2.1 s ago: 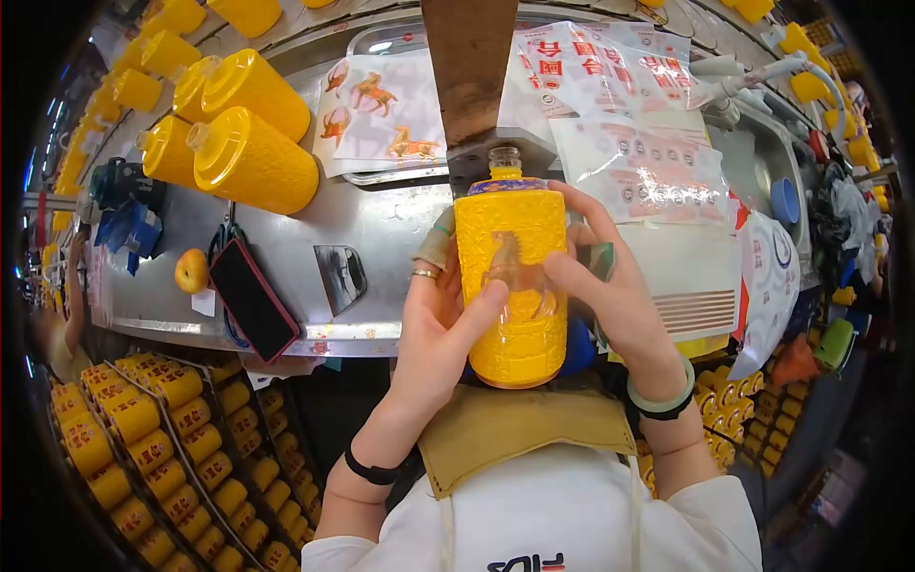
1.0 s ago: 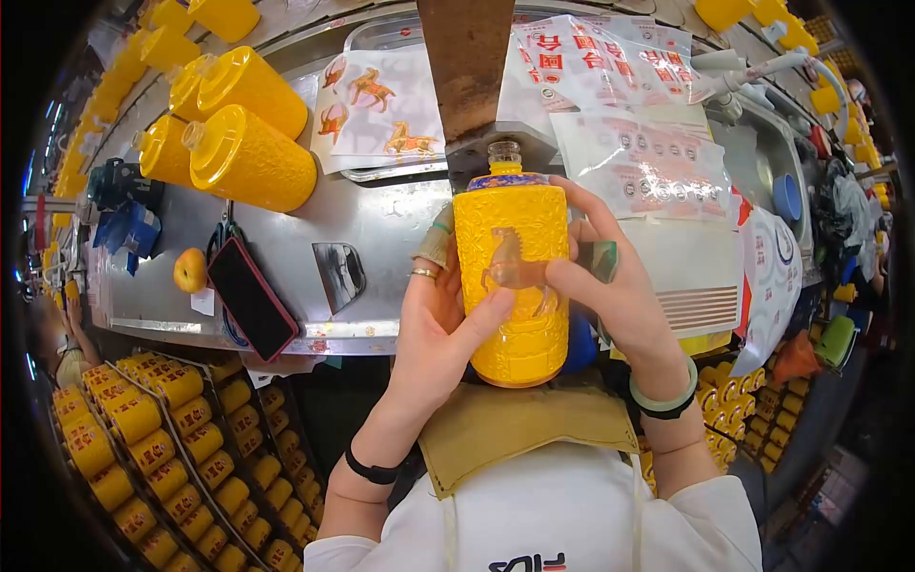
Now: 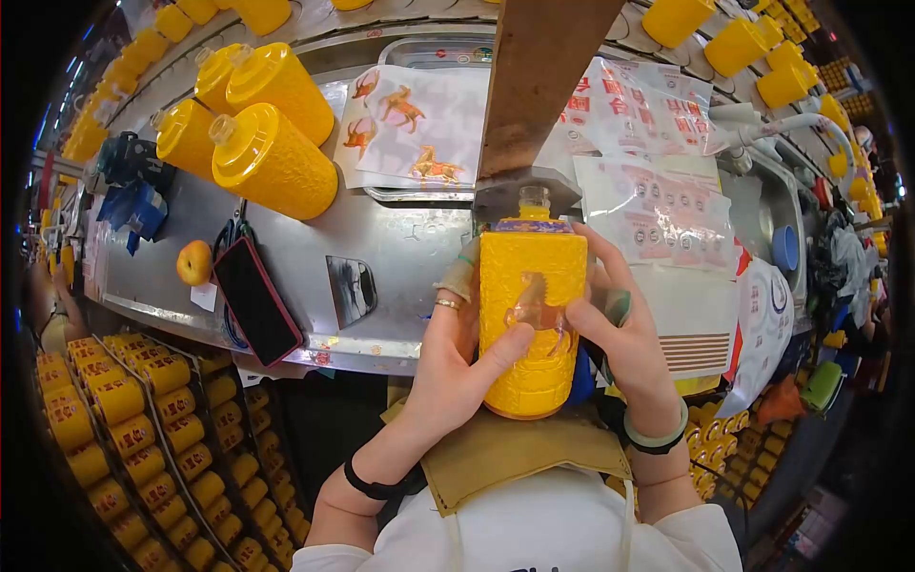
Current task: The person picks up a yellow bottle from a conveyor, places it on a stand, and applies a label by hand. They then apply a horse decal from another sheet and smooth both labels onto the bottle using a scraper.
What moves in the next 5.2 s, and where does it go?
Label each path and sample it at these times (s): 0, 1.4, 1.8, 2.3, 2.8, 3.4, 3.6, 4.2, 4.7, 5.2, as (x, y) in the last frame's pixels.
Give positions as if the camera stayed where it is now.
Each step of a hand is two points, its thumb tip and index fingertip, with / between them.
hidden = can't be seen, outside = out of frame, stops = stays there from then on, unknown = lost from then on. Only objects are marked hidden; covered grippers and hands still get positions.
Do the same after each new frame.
black scraper with green edge: (613, 307) (614, 307) (623, 253) (563, 213) (664, 290) (625, 324) (624, 320) (635, 307) (642, 296) (588, 281)
brown horse decal: (540, 313) (540, 312) (539, 314) (541, 313) (535, 312) (521, 312) (521, 311) (563, 312) (567, 313) (561, 317)
right hand: (561, 306)/(575, 231) (562, 305)/(576, 230) (624, 274)/(627, 199) (575, 239)/(543, 180) (683, 281)/(695, 250) (640, 308)/(643, 283) (638, 306)/(642, 280) (651, 302)/(652, 273) (649, 298)/(673, 249) (588, 306)/(592, 278)

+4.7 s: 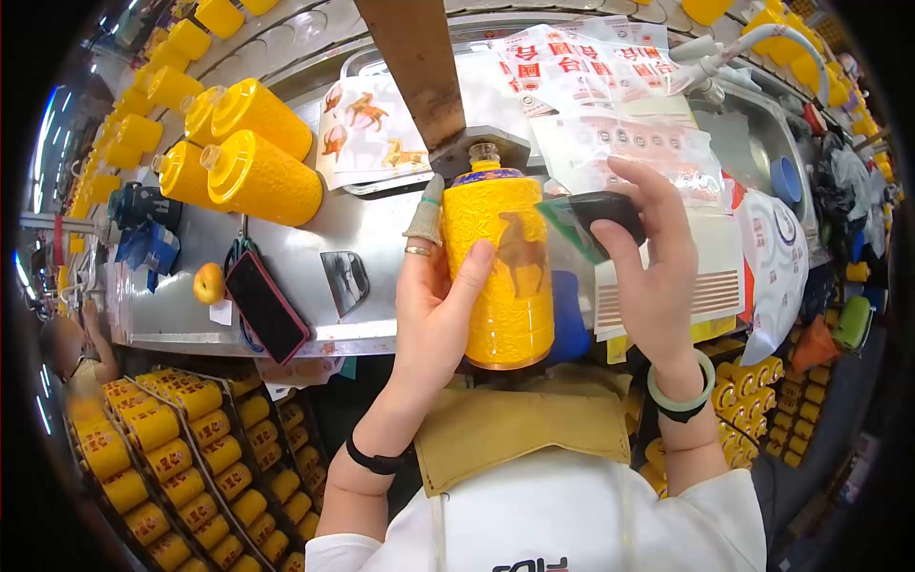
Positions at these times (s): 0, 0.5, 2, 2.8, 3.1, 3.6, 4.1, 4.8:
black scraper with green edge: (593, 222) (517, 208) (580, 248) (555, 243) (559, 239) (583, 205) (494, 334) (494, 352)
brown horse decal: (522, 253) (514, 257) (476, 256) (487, 262) (486, 264) (483, 263) (502, 261) (506, 257)
left hand: (484, 242)/(448, 185) (413, 222)/(478, 204) (546, 349)/(521, 261) unknown
right hand: (603, 223)/(611, 167) (526, 235)/(517, 203) (601, 233)/(593, 210) (513, 255)/(540, 215) (550, 230)/(551, 210) (582, 217)/(584, 167) (548, 346)/(521, 340) (518, 348)/(500, 333)

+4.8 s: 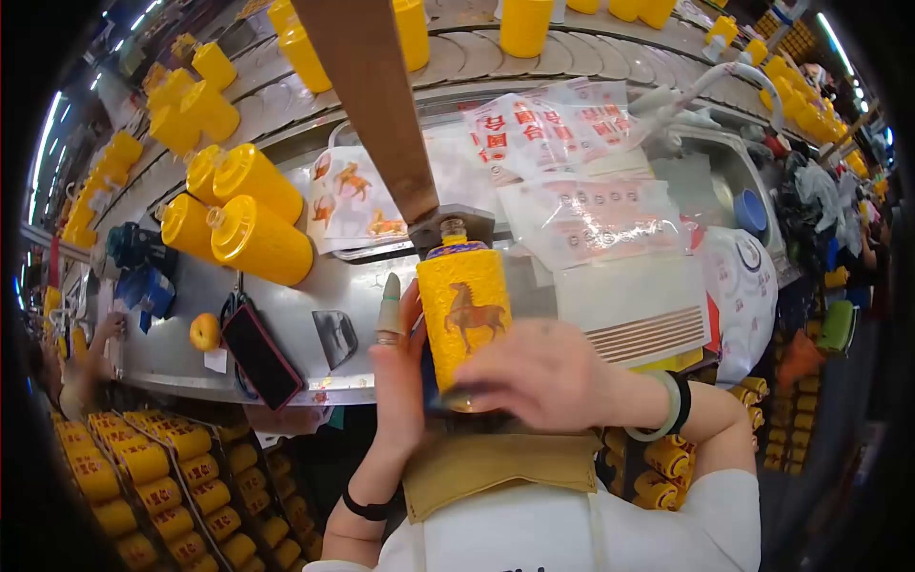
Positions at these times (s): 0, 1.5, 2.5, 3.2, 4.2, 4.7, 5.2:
black scraper with green edge: (465, 393) hidden (506, 390) (535, 360) stops
left hand: (366, 345)/(394, 281) (513, 395)/(422, 313) (509, 396)/(425, 318) (463, 367)/(425, 302) (462, 373)/(424, 306) unknown
right hand: (485, 390)/(468, 377) (689, 208)/(687, 198) (501, 374)/(488, 368) (489, 369)/(511, 352) (488, 372)/(512, 348) unknown

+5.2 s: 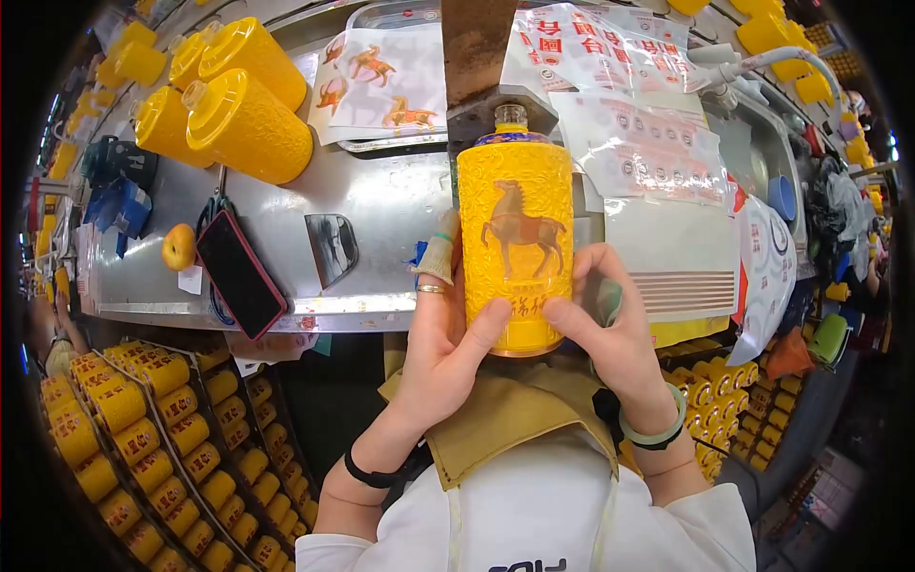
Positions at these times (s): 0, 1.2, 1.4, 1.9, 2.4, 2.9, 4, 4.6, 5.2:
black scraper with green edge: (605, 300) (520, 269) (517, 264) (533, 370) (591, 249) (596, 242) (573, 331) (592, 280) (593, 293)
brown horse decal: (522, 229) (508, 204) (508, 201) (521, 227) stops
left hand: (507, 304)/(460, 215) (529, 312)/(458, 215) (530, 313)/(459, 216) (453, 316)/(431, 228) (527, 309)/(454, 216) (527, 307)/(457, 215) (491, 276)/(445, 205) (511, 282)/(456, 204) (508, 299)/(450, 205)
right hand: (543, 307)/(569, 279) (552, 267)/(506, 226) (549, 257)/(508, 221) (573, 378)/(557, 376) (542, 282)/(587, 206) (541, 276)/(596, 198) (595, 309)/(591, 283) (538, 283)/(568, 255) (544, 308)/(571, 276)

